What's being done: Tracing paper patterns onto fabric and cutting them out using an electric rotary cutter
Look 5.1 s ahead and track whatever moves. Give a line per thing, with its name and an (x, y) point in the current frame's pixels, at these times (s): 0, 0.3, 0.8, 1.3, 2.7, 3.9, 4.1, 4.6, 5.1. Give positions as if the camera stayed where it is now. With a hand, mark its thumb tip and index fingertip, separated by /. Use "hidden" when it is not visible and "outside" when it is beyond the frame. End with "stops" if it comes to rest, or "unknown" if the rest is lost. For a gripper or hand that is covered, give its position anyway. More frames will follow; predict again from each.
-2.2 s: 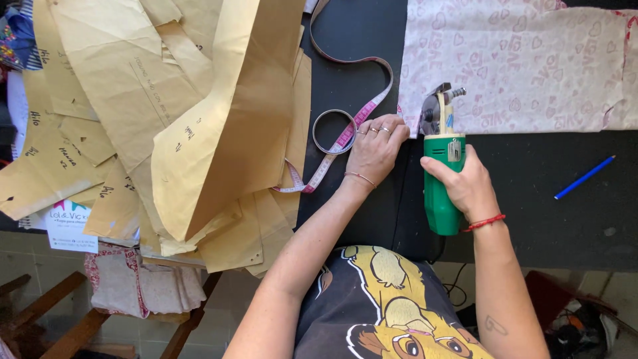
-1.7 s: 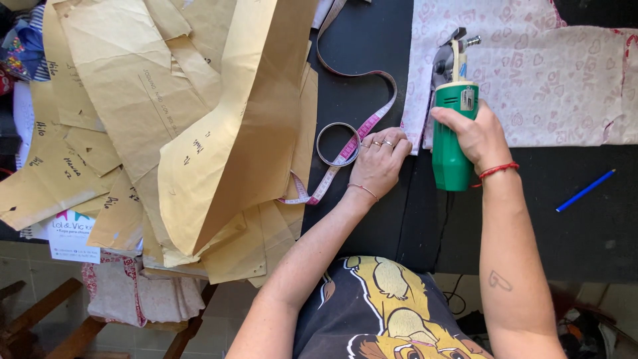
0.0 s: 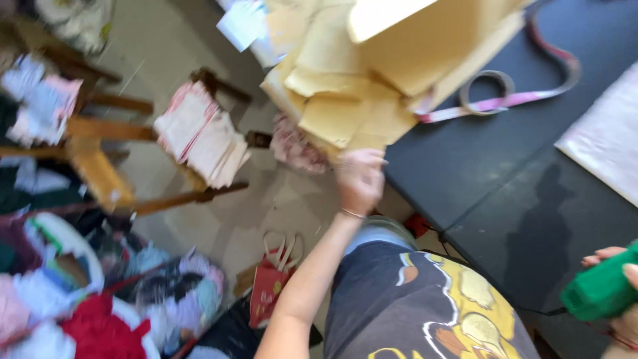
green electric rotary cutter: (606, 285) outside outside (501, 341) (527, 295) (507, 308) (495, 311) (622, 347) (606, 322)
pale folded heart-print fabric piece: (610, 135) (610, 135) outside outside stops
long jagged fabric offcut: hidden hidden (600, 167) (600, 200) stops
left hand: (374, 167)/(382, 164) (532, 204)/(562, 180) (578, 301)/(568, 291) (524, 252)/(534, 256) (592, 224)/(614, 230) (601, 248)/outside (587, 247)/outside (549, 353)/(577, 322) (552, 345)/(556, 302)
right hand: (624, 275)/(598, 260) (628, 326)/outside outside (495, 332)/(502, 334) (522, 277)/(529, 290) (491, 329)/(514, 310) (480, 329)/(503, 307) (591, 331)/(624, 341) outside

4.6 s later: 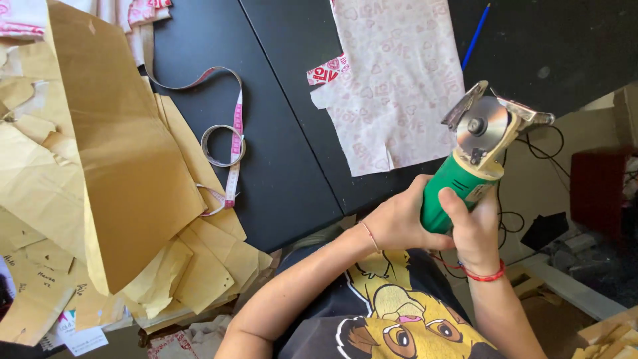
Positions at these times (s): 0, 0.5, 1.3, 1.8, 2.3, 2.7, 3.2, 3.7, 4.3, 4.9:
green electric rotary cutter: (467, 170) (437, 178) (442, 185) (442, 185) (441, 186) (441, 187) (441, 188) (442, 190) (440, 186) (440, 233)
left hand: (448, 245)/(439, 183) (438, 246)/(413, 199) (437, 251)/(413, 204) (435, 253)/(410, 207) (434, 253)/(410, 207) (434, 255)/(410, 212) (434, 256)/(409, 213) (433, 257)/(410, 211) (440, 257)/(414, 205) (378, 169)/(373, 165)
right hand: (444, 190)/(466, 156) (527, 190)/(491, 133) (522, 199)/(504, 140) (517, 196)/(500, 144) (517, 195)/(504, 143) (514, 198)/(501, 146) (514, 200)/(501, 146) (524, 198)/(508, 151) (422, 206)/(436, 175) (422, 250)/(438, 224)

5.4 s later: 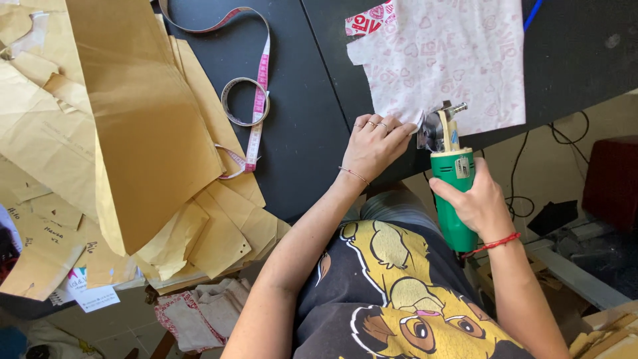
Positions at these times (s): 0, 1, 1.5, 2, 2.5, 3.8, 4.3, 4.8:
green electric rotary cutter: (453, 175) (437, 63) (415, 50) (401, 7) outside outside hidden hidden
long jagged fabric offcut: (391, 68) (383, 60) (347, 13) (311, 39) (309, 33) (364, 97) (293, 286) hidden
left hand: (408, 130)/(410, 128) (401, 129)/(405, 132) (312, 16)/(324, 4) outside outside (365, 134)/(362, 121) (290, 289)/(282, 296) (351, 226)/(350, 227)
right hand: (427, 182)/(460, 168) (423, 70)/(446, 63) (408, 69)/(428, 71) (404, 29)/(423, 44) (422, 3)/(441, 12) outside unknown

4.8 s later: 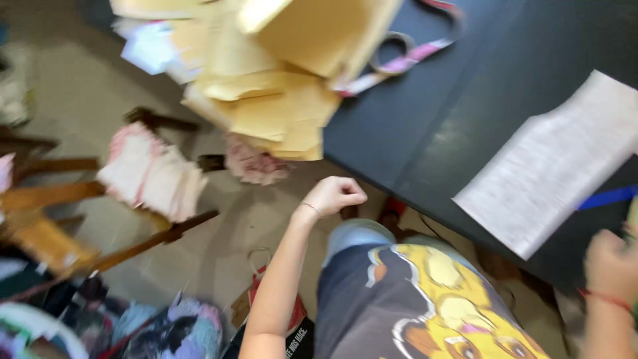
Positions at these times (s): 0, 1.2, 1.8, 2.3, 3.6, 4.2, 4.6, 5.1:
green electric rotary cutter: hidden outside outside outside outside outside (595, 258) (578, 244)
pale folded heart-print fabric piece: (553, 165) (478, 146) (504, 177) (536, 74) (497, 153) (508, 145) stops
bright pink LOVE-print fabric piece: hidden hidden (502, 128) (581, 24) (527, 68) stops
left hand: (363, 195)/(358, 197) (407, 123)/(393, 118) (436, 175)/(439, 174) (436, 52)/(435, 47) (395, 124)/(397, 119) (521, 183)/(539, 162) (529, 188)/(545, 151) (525, 193)/(544, 151)
right hand: (602, 233)/(604, 224) (552, 145)/(561, 132) (569, 138)/(574, 119) unknown

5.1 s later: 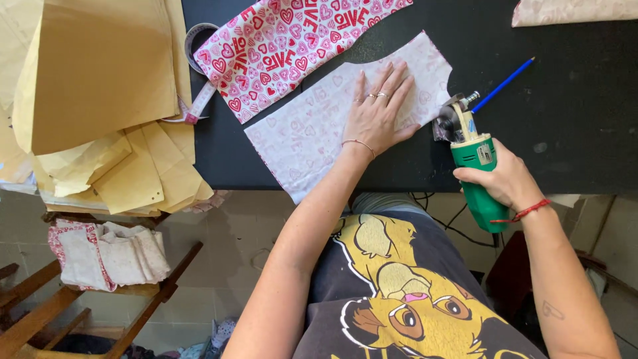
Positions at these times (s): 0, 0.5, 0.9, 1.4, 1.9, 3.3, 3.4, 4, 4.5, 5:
green electric rotary cutter: (476, 165) (472, 157) (462, 146) (460, 130) (474, 107) hidden hidden (574, 127) stops
pale folded heart-print fabric piece: (344, 120) (344, 120) (344, 120) (344, 120) (344, 120) (344, 120) (344, 120) (344, 120) (330, 134) (309, 138)
bright pink LOVE-print fabric piece: (294, 45) (294, 45) (294, 45) (294, 45) (294, 45) (317, 23) (334, 31) (351, 109) (311, 129) (291, 189)
left hand: (417, 127)/(412, 78) (416, 126)/(411, 77) (417, 125)/(411, 76) (415, 125)/(410, 78) (416, 124)/(411, 78) (231, 84)/(234, 89) (241, 105)/(246, 113) (323, 190)/(334, 189) (276, 167)/(292, 146) (249, 146)/(227, 125)
right hand: (459, 174)/(475, 159) (453, 165)/(468, 151) (440, 147)/(455, 139) (438, 127)/(452, 125) (453, 105)/(466, 103) outside outside (462, 71)/(445, 74) (361, 110)/(370, 97) (498, 69)/(517, 82)

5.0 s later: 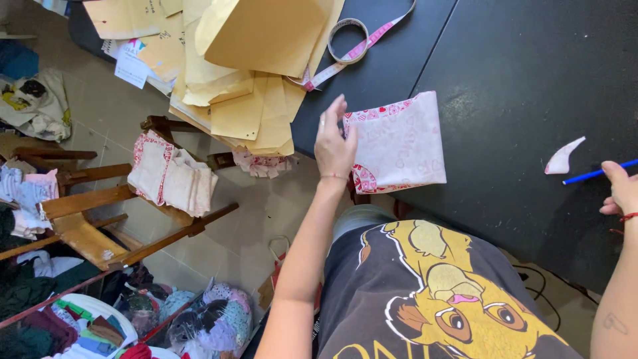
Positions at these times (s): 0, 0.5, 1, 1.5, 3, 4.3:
blue ballpoint pen: (600, 173) (617, 129) (433, 147) (481, 188) (459, 187) (452, 183)
roll of masking tape: (349, 41) (411, 99) (402, 201) (397, 201) (400, 212) (399, 209)
left hand: (353, 123)/(345, 98) (410, 98)/(402, 111) (394, 205)/(393, 212) (388, 206)/(389, 211) (397, 212)/(397, 217) (397, 208)/(397, 213)
right hand: (603, 159)/(619, 181) (578, 156)/(585, 139) (420, 176)/(473, 94) (473, 185)/(445, 171) (430, 163)/(440, 193) (422, 166)/(431, 191)

